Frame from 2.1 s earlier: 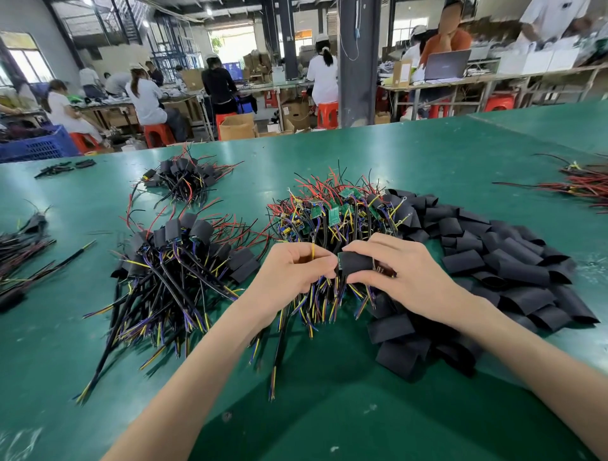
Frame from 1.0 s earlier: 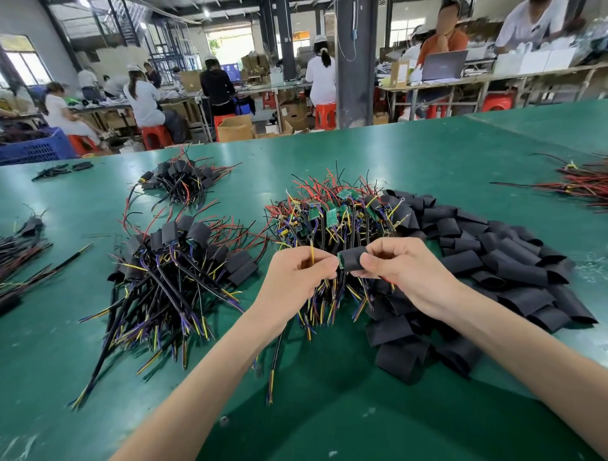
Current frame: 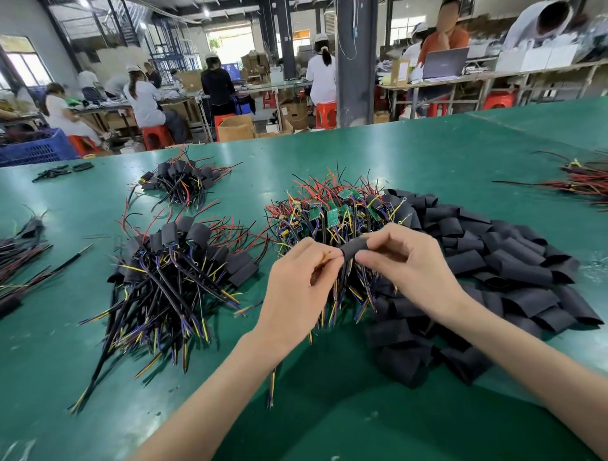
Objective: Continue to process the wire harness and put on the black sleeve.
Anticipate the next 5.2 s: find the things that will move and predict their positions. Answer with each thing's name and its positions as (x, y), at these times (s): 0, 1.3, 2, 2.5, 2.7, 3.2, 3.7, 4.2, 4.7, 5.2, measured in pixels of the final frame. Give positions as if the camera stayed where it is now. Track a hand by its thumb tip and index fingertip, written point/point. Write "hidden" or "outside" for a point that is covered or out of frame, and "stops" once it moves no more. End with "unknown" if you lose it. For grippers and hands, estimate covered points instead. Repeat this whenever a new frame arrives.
wire harness with circuit board: (342, 254) (181, 234) hidden hidden hidden hidden hidden hidden hidden hidden
black sleeve: (354, 248) (186, 224) hidden hidden hidden hidden hidden hidden hidden hidden
wire harness with circuit board: hidden hidden hidden hidden (332, 214) (326, 179) (274, 64) (321, 234) (320, 245) (320, 256)
black sleeve: hidden hidden hidden hidden hidden hidden (422, 226) (410, 228) (398, 239) (398, 237)
left hand: (332, 255)/(334, 263) (172, 242)/(172, 223) (229, 243)/(203, 229) (337, 209)/(325, 212) (331, 216)/(326, 218) (323, 178)/(329, 171) (278, 30)/(306, 28) (313, 233)/(323, 242) (312, 242)/(331, 248) (312, 250)/(324, 253)
right hand: (357, 258)/(369, 255) (440, 244)/(437, 234) (424, 262)/(418, 235) (437, 262)/(432, 237) (437, 257)/(435, 239) (423, 239)/(425, 215) (416, 233)/(420, 207) (397, 239)/(404, 200) (388, 253)/(396, 208) (390, 248)/(401, 201)

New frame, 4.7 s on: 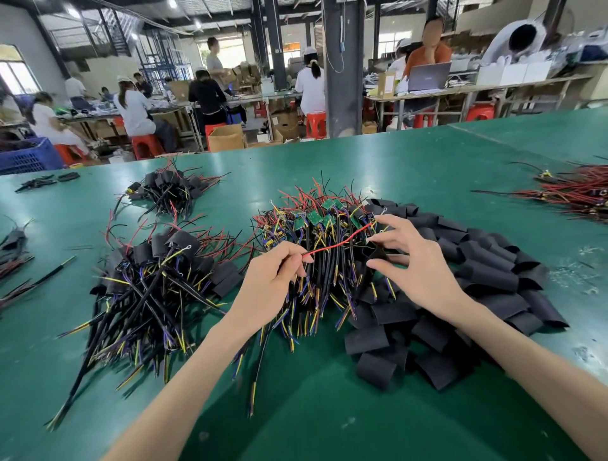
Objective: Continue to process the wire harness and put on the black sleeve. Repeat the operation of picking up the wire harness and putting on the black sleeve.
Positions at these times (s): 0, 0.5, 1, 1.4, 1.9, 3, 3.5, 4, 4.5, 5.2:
wire harness with circuit board: (302, 256) (302, 266) (313, 284) (315, 281) (326, 274) (331, 279) (330, 270) (332, 274) (326, 276) (325, 280)
black sleeve: (377, 249) (377, 247) (350, 265) (351, 272) (349, 270) (353, 279) (352, 268) (353, 270) (348, 275) (341, 281)
left hand: (294, 253)/(312, 259) (294, 261)/(307, 263) (299, 296)/(330, 233) (324, 288)/(319, 269) (323, 284)/(327, 261) (322, 285)/(332, 264) (319, 264)/(329, 259) (321, 266)/(329, 275) (318, 265)/(325, 275) (332, 279)/(320, 282)
right hand: (368, 263)/(374, 219) (370, 257)/(378, 213) (355, 278)/(338, 241) (345, 282)/(331, 244) (346, 285)/(334, 250) (347, 290)/(336, 268) (347, 277)/(339, 255) (345, 285)/(334, 248) (344, 290)/(338, 261) (338, 293)/(329, 264)

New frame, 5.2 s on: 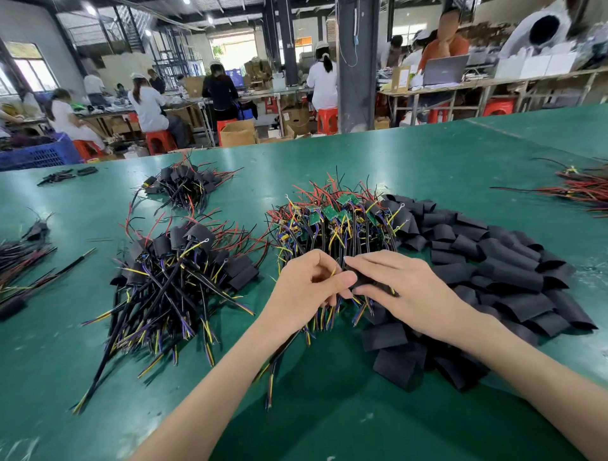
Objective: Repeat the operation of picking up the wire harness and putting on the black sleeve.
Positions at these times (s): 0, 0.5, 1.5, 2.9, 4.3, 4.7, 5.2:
wire harness with circuit board: (342, 276) (284, 221) hidden hidden hidden hidden hidden
black sleeve: (359, 277) (299, 208) hidden hidden hidden hidden hidden
wire harness with circuit board: hidden hidden hidden (321, 214) (313, 238) (316, 245) (326, 258)
black sleeve: hidden hidden hidden (409, 247) (388, 243) (375, 250) (378, 248)
left hand: (350, 275)/(337, 277) (298, 221)/(299, 196) (306, 185)/(303, 194) (323, 213)/(313, 208) (304, 248)/(309, 241) (314, 249)/(315, 241) (319, 265)/(323, 264)
right hand: (356, 289)/(346, 259) (373, 252)/(383, 210) (424, 240)/(415, 214) (403, 252)/(408, 242) (377, 253)/(376, 232) (365, 259)/(364, 238) (367, 256)/(364, 235)

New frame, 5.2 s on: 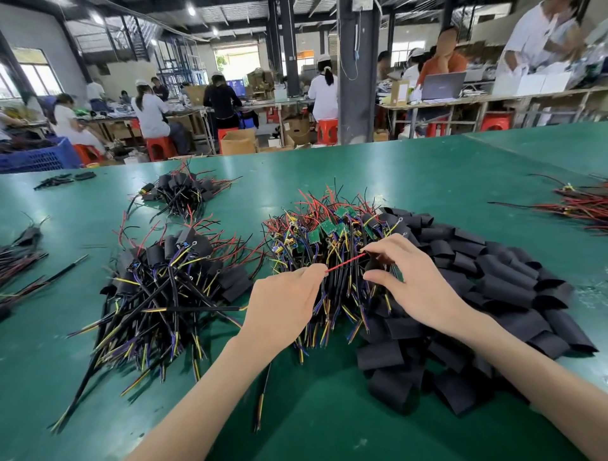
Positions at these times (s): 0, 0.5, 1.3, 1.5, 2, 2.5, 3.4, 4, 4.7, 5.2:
wire harness with circuit board: (321, 272) (322, 276) (308, 295) (301, 292) (327, 281) (330, 287) (330, 286) (331, 285) (332, 291) (329, 286)
black sleeve: (374, 263) (372, 267) (352, 280) (353, 279) (349, 279) (353, 284) (353, 284) (354, 284) (351, 290) (348, 285)
left hand: (315, 280)/(318, 278) (304, 295)/(313, 287) (321, 298)/(323, 282) (318, 295)/(314, 286) (318, 290)/(328, 269) (323, 294)/(330, 271) (329, 293)/(323, 259) (326, 294)/(322, 261) (333, 300)/(331, 267) (324, 290)/(321, 253)
right hand: (363, 271)/(361, 250) (364, 281)/(361, 258) (343, 289)/(340, 269) (345, 288)/(335, 276) (344, 289)/(338, 268) (345, 299)/(337, 270) (347, 297)/(340, 270) (347, 294)/(343, 275) (342, 302)/(337, 279) (344, 295)/(340, 271)

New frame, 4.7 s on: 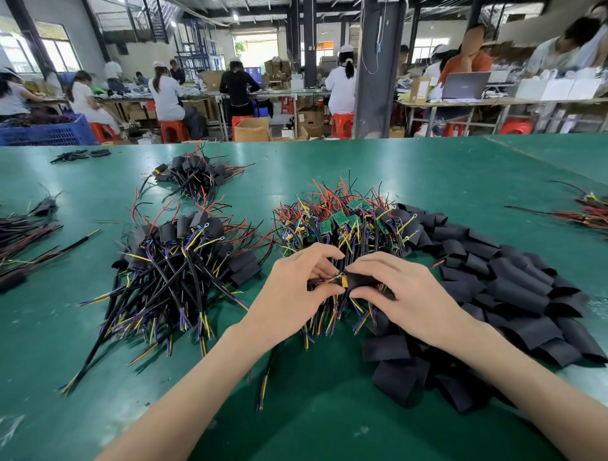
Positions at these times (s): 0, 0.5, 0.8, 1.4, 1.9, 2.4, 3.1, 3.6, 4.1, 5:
wire harness with circuit board: (342, 280) (339, 275) (337, 276) (340, 275) (275, 222) (190, 234) hidden hidden hidden hidden
black sleeve: (361, 280) (358, 276) (353, 281) (354, 280) (292, 213) (199, 226) hidden hidden hidden hidden
wire harness with circuit board: hidden hidden hidden hidden hidden hidden hidden hidden (333, 193) (323, 232)
black sleeve: hidden hidden hidden hidden hidden hidden (439, 286) (441, 263) (433, 257) (407, 251)
left hand: (342, 289)/(343, 257) (334, 278)/(334, 241) (334, 281)/(330, 254) (340, 278)/(329, 258) (273, 223)/(269, 207) (183, 238)/(186, 217) (221, 242)/(213, 230) (347, 198)/(329, 211) (344, 198)/(340, 199) (325, 231)/(318, 232)
right hand: (351, 292)/(347, 269) (353, 285)/(351, 261) (348, 292)/(343, 268) (345, 293)/(339, 265) (418, 232)/(419, 214) (426, 297)/(415, 272) (429, 296)/(425, 270) (440, 268)/(439, 255) (427, 265)/(424, 244) (395, 265)/(398, 236)

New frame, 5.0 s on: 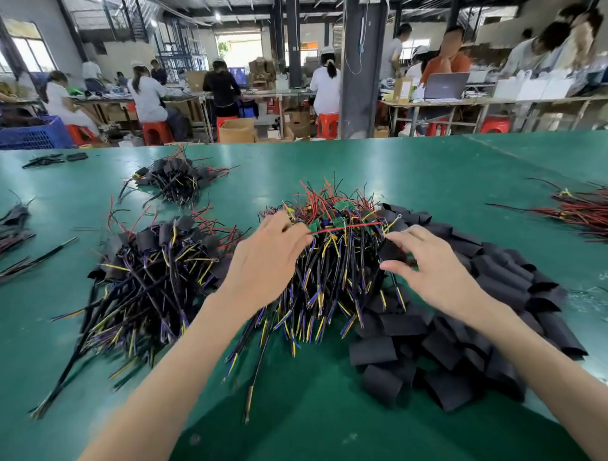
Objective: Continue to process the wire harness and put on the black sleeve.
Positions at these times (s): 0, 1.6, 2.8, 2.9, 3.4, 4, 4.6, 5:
wire harness with circuit board: (308, 235) (305, 264) (335, 265) (336, 266) (337, 274) (342, 279) (339, 270) (340, 270)
black sleeve: (392, 251) (390, 248) (364, 266) (363, 267) (361, 275) (361, 280) (360, 274) (359, 274)
left hand: (309, 234)/(303, 235) (298, 264)/(296, 266) (330, 272)/(328, 255) (328, 272)/(327, 253) (335, 280)/(335, 251) (344, 283)/(341, 250) (333, 271)/(335, 270) (335, 274)/(338, 273)
right hand: (381, 265)/(383, 236) (380, 262)/(376, 231) (357, 279)/(352, 247) (357, 281)/(352, 250) (351, 287)/(345, 257) (350, 294)/(343, 263) (350, 285)/(344, 253) (350, 288)/(342, 248)

